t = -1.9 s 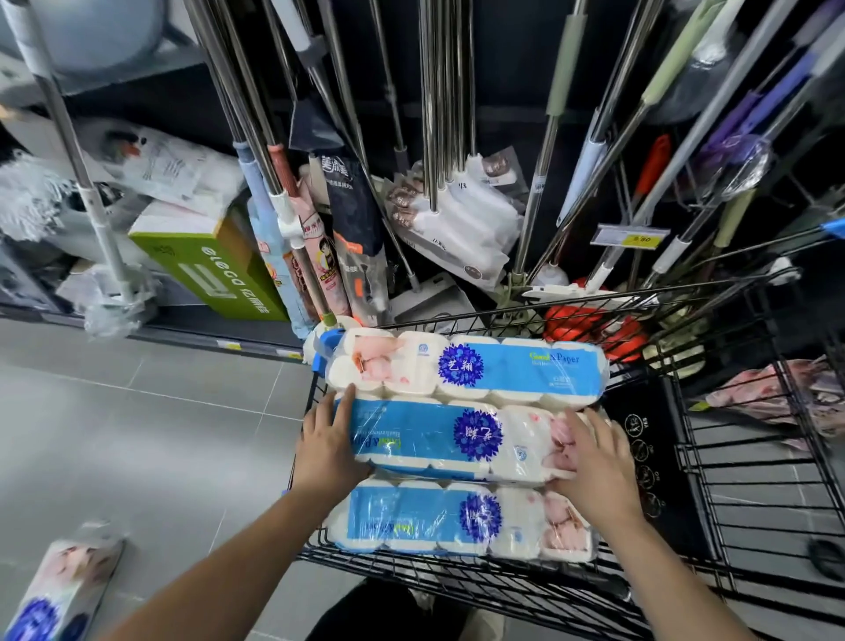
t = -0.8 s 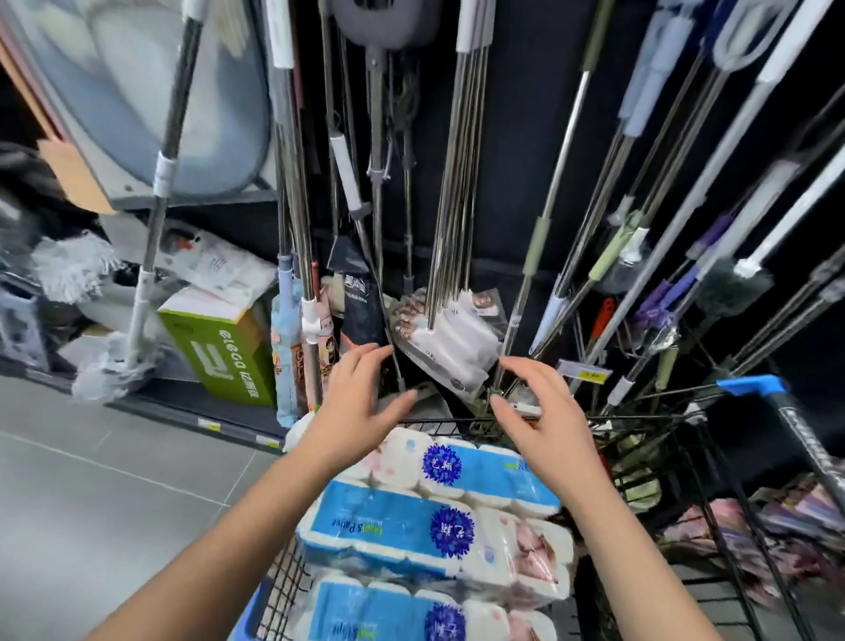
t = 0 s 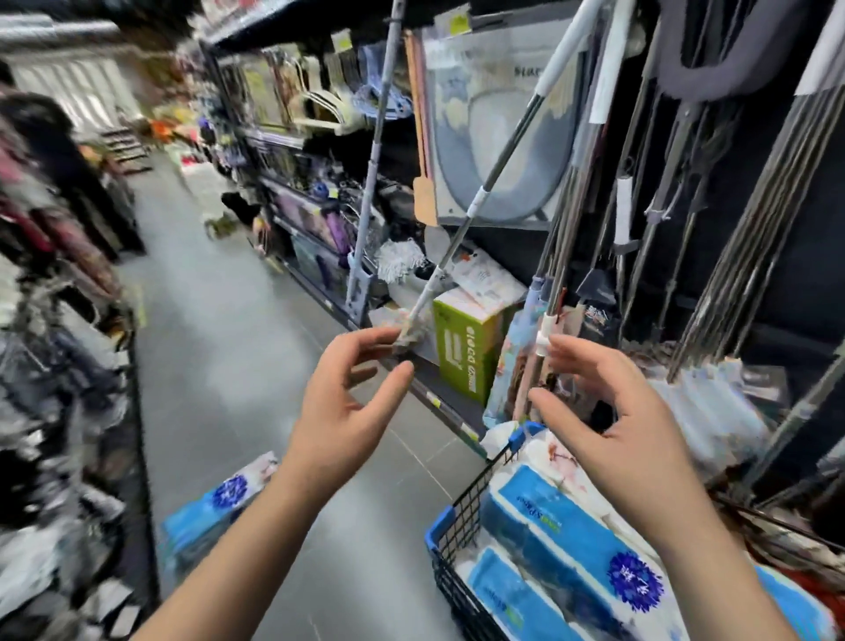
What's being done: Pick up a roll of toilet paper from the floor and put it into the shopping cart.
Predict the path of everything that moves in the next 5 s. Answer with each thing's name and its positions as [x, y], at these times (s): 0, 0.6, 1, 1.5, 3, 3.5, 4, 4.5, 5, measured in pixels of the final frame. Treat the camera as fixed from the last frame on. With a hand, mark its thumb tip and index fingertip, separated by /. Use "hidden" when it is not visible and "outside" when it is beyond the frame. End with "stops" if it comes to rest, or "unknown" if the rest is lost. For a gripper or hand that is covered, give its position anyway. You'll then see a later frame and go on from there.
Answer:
blue and white toilet paper pack: [220, 504] [220, 504] [220, 504] [220, 504] [220, 504] [220, 504] [231, 497] [241, 508] [238, 489]
left hand: [407, 366]/[402, 338] [143, 351]/[146, 331] [9, 333]/[10, 319] outside [92, 355]/[86, 358] [159, 452]/[149, 458] [186, 492]/[164, 514] [194, 505]/[175, 527] [192, 489]/[173, 509]
right hand: [536, 397]/[546, 341] [270, 338]/[278, 299] [129, 309]/[127, 282] [92, 287]/[89, 269] [163, 332]/[168, 326] [216, 419]/[223, 411] [251, 457]/[263, 443] [254, 464]/[273, 462] [253, 453]/[267, 444]

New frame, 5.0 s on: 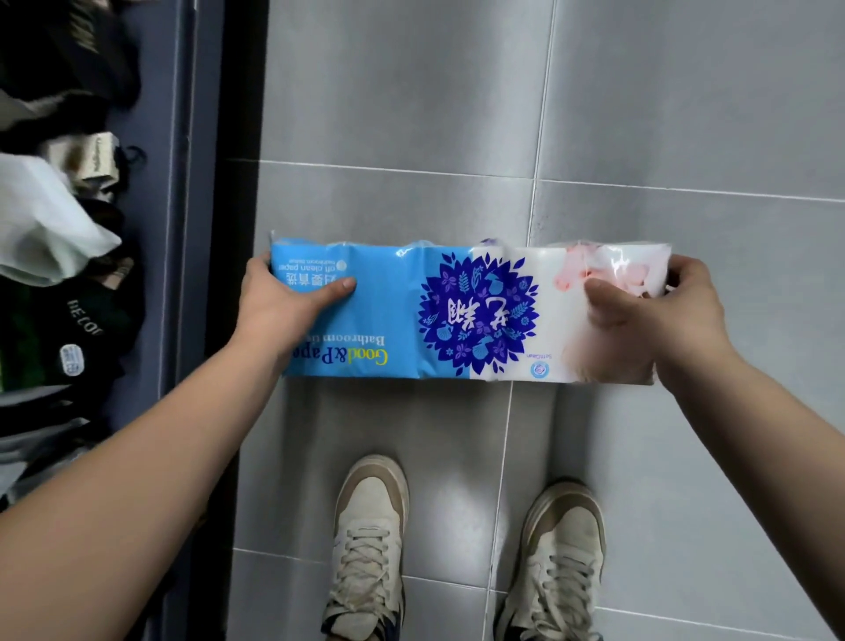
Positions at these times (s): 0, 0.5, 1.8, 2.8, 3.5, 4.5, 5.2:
blue and white toilet paper pack: [469, 312] [478, 237] [471, 277] hidden hidden hidden hidden
left hand: [357, 277]/[296, 261] [353, 235]/[277, 187] [350, 314]/[337, 218] unknown
right hand: [590, 282]/[641, 261] [625, 233]/[698, 193] [612, 336]/[630, 233] unknown

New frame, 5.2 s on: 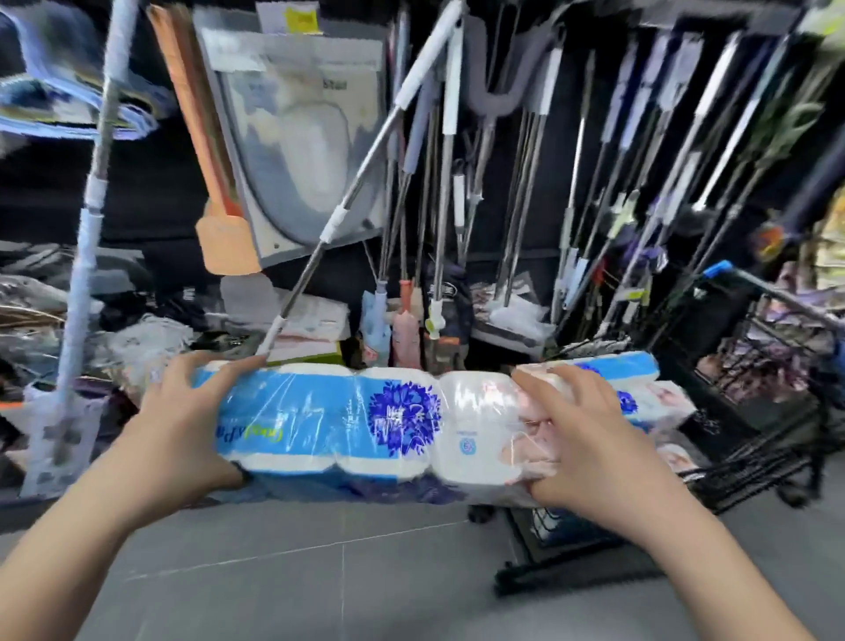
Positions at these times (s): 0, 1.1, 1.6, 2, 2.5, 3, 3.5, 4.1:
blue and white toilet paper pack: [385, 430] [753, 378] [712, 365] [694, 382] [694, 392] [682, 420] [665, 438] [669, 439]
left hand: [239, 491]/[268, 364] [658, 382]/[660, 321] [655, 383]/[630, 329] [663, 411]/[618, 358] [658, 418]/[622, 366] [650, 445]/[611, 398] [634, 465]/[599, 417] [631, 466]/[595, 420]
right hand: [520, 488]/[511, 361] outside [802, 400]/[780, 341] [767, 397]/[729, 351] [762, 405]/[718, 364] [747, 428]/[702, 389] [722, 450]/[684, 401] [726, 448]/[691, 399]

